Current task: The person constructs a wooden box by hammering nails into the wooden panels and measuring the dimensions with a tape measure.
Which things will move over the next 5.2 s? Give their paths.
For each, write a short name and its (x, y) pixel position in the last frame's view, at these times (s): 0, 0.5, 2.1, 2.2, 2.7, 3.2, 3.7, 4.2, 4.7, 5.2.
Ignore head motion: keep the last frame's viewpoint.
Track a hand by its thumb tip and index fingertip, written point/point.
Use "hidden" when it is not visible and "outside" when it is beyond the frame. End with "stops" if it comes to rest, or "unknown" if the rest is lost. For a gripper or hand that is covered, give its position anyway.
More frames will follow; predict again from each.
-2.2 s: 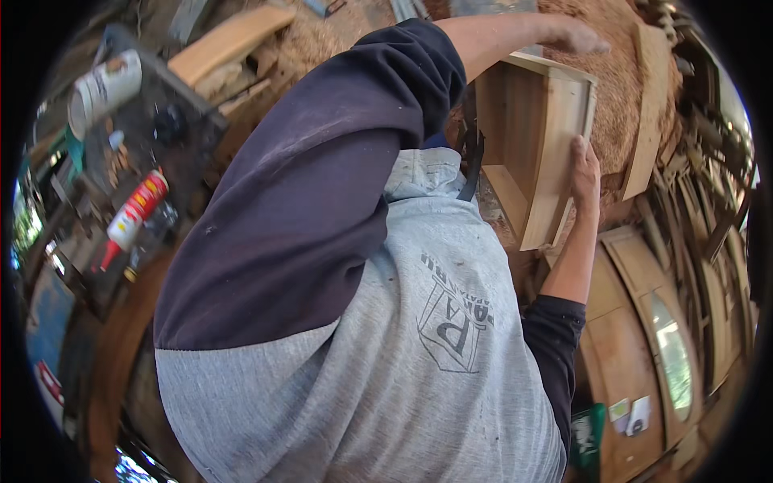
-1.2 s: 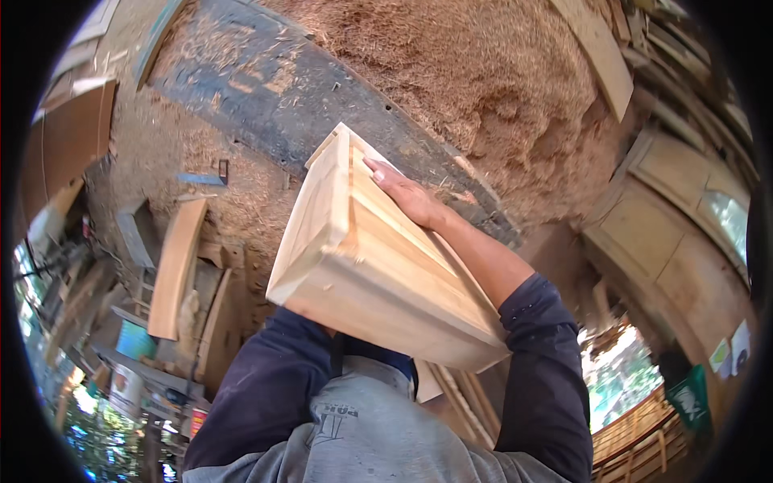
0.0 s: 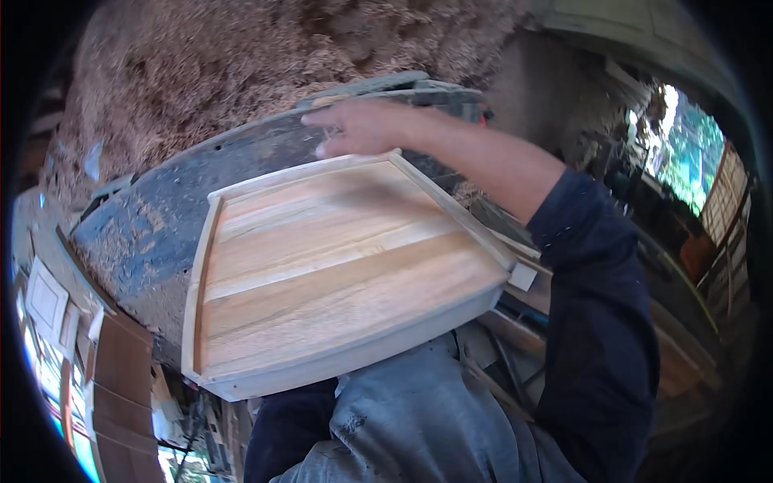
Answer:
wooden drawer box: (344, 278) (247, 251) (346, 331) (349, 328) (343, 332) (341, 331) (338, 328) (347, 306) (354, 295) (347, 287)
claw hammer: hidden hidden (275, 444) (264, 436) (255, 424) (273, 440) (268, 431) (569, 349) (549, 326) (547, 321)
left hand: (264, 219)/(252, 210) (254, 210)/(241, 197) (366, 319)/(275, 326) (371, 315)/(279, 321) (370, 319)/(280, 322) (366, 313)/(282, 315) (354, 311)/(280, 314) (408, 281)/(372, 260) (412, 265)/(383, 245) (418, 258)/(386, 237)
right hand: (319, 155)/(309, 118) (479, 194)/(479, 190) (373, 384)/(320, 379) (347, 381)/(291, 376) (312, 368)/(252, 373) (319, 374)/(260, 389) (328, 363)/(273, 359) (563, 314)/(576, 289) (541, 289)/(554, 269) (541, 288)/(553, 267)

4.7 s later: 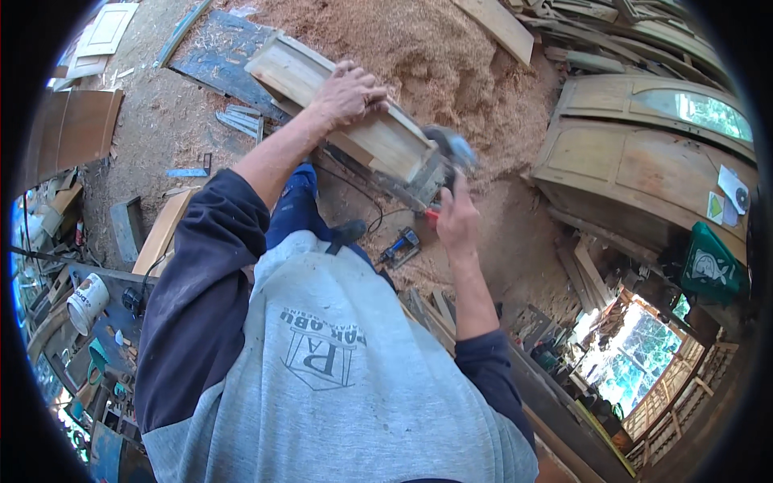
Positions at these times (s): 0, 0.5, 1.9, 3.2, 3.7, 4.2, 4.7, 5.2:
wooden drawer box: (342, 111) (342, 107) (332, 92) (321, 129) (317, 134) (311, 141) (310, 142) (303, 149)
claw hammer: (451, 169) (450, 165) (373, 80) (422, 166) (416, 174) stops
left hand: (385, 106)/(379, 96) (390, 107)/(381, 97) (330, 58)/(335, 48) (292, 161)/(322, 144) (294, 169)/(321, 159) (295, 171)/(324, 158) (293, 163)/(327, 150) (281, 189)/(307, 179)
right hand: (449, 187)/(462, 166) (450, 189)/(462, 167) (383, 112)/(388, 90) (411, 186)/(423, 176) (403, 181)/(409, 181) (399, 169)/(382, 170) (372, 182)/(360, 178) (383, 188)/(374, 189)

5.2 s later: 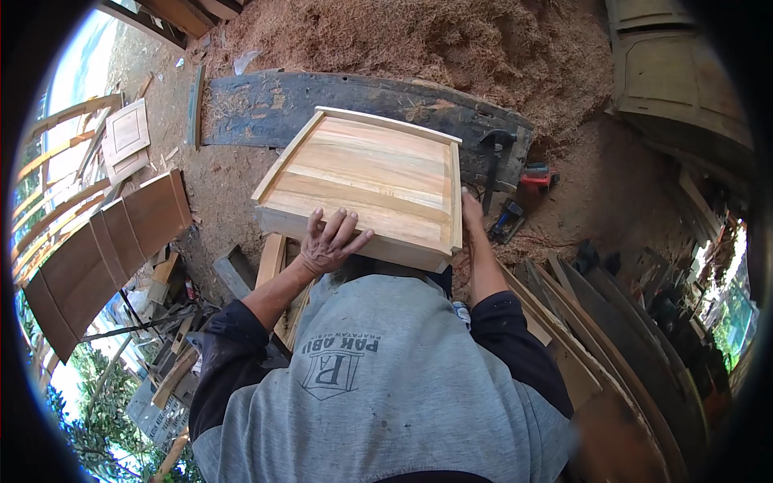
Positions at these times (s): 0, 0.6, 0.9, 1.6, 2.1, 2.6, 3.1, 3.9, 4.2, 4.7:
wooden drawer box: (362, 184) (351, 191) (348, 192) (375, 141) (362, 110) (379, 137) (381, 159) (374, 130) (374, 124) (371, 114)
left hand: (351, 241)/(371, 228) (364, 255)/(375, 248) (368, 253)/(378, 245) (379, 144)/(404, 112) (303, 75)/(307, 45) (293, 153)/(299, 145) (303, 170)/(305, 148) (348, 63)/(353, 60) (368, 59)/(374, 59) (371, 56)/(376, 36)
right hand: (463, 186)/(455, 188) (339, 143)/(347, 130) (346, 137)/(353, 126) (499, 194)/(502, 186) (461, 211)/(464, 199) (468, 194)/(470, 149) (472, 207)/(473, 162) (397, 188)/(401, 184) (378, 184)/(380, 181) (359, 182)/(355, 193)

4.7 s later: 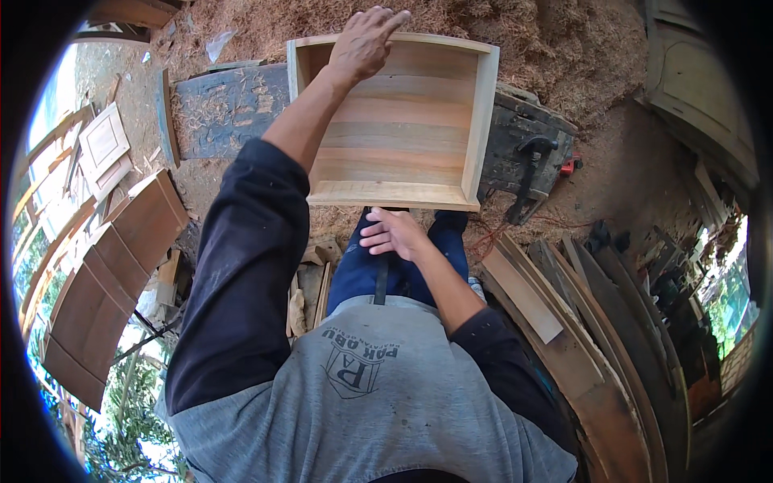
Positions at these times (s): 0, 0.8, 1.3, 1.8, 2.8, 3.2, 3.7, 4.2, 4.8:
wooden drawer box: (393, 123) (405, 119) (408, 117) (409, 117) (403, 133) stops
black tape measure with green blade: hidden hidden hidden hidden (283, 372) (281, 372) (279, 373) (308, 413) (456, 318)
left hand: (389, 41)/(396, 14) (323, 121)/(315, 102) (327, 103)/(309, 90) (326, 106)/(306, 94) (402, 260)/(378, 237) (278, 365)/(263, 373) (280, 360)/(266, 367) (328, 392)/(290, 419) (435, 315)/(433, 296)
right hand: (382, 206)/(375, 212) (477, 158)/(486, 140) (492, 120)/(502, 118) (492, 122)/(501, 122) (510, 207)/(511, 194) (515, 213)/(512, 202) (503, 215)/(505, 196) (415, 288)/(396, 264) (456, 347)/(439, 300)

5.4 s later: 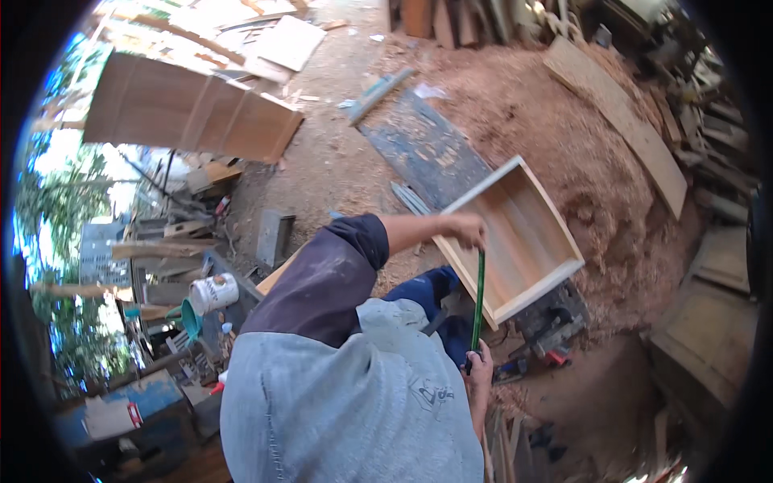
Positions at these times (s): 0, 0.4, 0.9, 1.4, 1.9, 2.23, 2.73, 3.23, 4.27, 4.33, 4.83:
black tape measure with green blade: (472, 363) (485, 362) (492, 349) (488, 347) (490, 346) (490, 345) (489, 345) (489, 345) (490, 345) (491, 346) (464, 315)
left hand: (479, 249)/(474, 247) (504, 160)/(500, 159) (502, 145)/(498, 144) (499, 140)/(495, 138) (500, 140)/(497, 136) (501, 139)/(497, 136) (503, 140)/(499, 138) (504, 139)/(499, 135) (505, 141)/(500, 138) (505, 142)/(500, 138) (479, 261)/(477, 258)
right hand: (469, 355)/(473, 341) (484, 357)/(486, 356) (489, 342)/(491, 339) (484, 341)/(486, 334) (484, 342)/(488, 334) (484, 342)/(488, 334) (484, 342)/(488, 333) (484, 342)/(488, 333) (483, 343)/(488, 333) (483, 343)/(488, 334) (470, 304)/(464, 301)

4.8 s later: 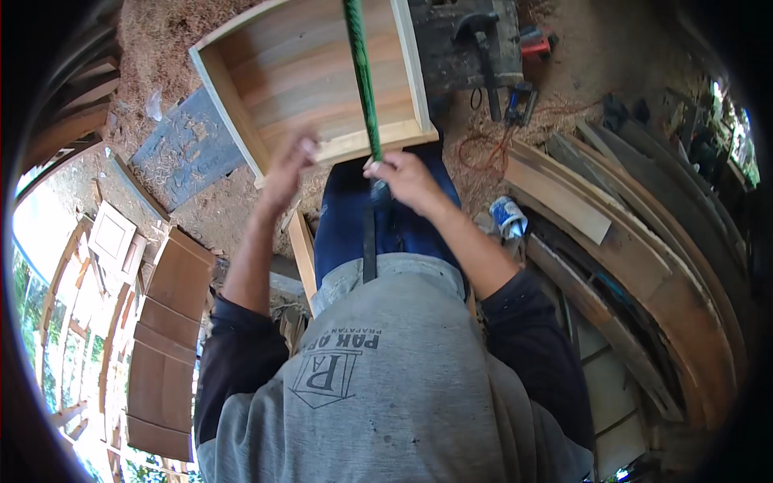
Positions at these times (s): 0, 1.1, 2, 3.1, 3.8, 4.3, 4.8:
wooden drawer box: (316, 82) (316, 82) (316, 82) (316, 82) (322, 71) (238, 48) outside
black tape measure with green blade: (382, 187) (244, 238) (247, 226) (190, 184) (174, 157) stops
left hand: (309, 143)/(314, 130) (272, 215)/(277, 221) (266, 188)/(273, 200) (194, 157)/(201, 156) (238, 91)/(222, 73) (144, 171)/(106, 163) unknown
right hand: (375, 164)/(370, 166) (334, 68)/(332, 75) (340, 55)/(342, 61) (322, 125)/(319, 123) (422, 78)/(426, 66) (375, 36)/(381, 27) (481, 72)/(506, 62)

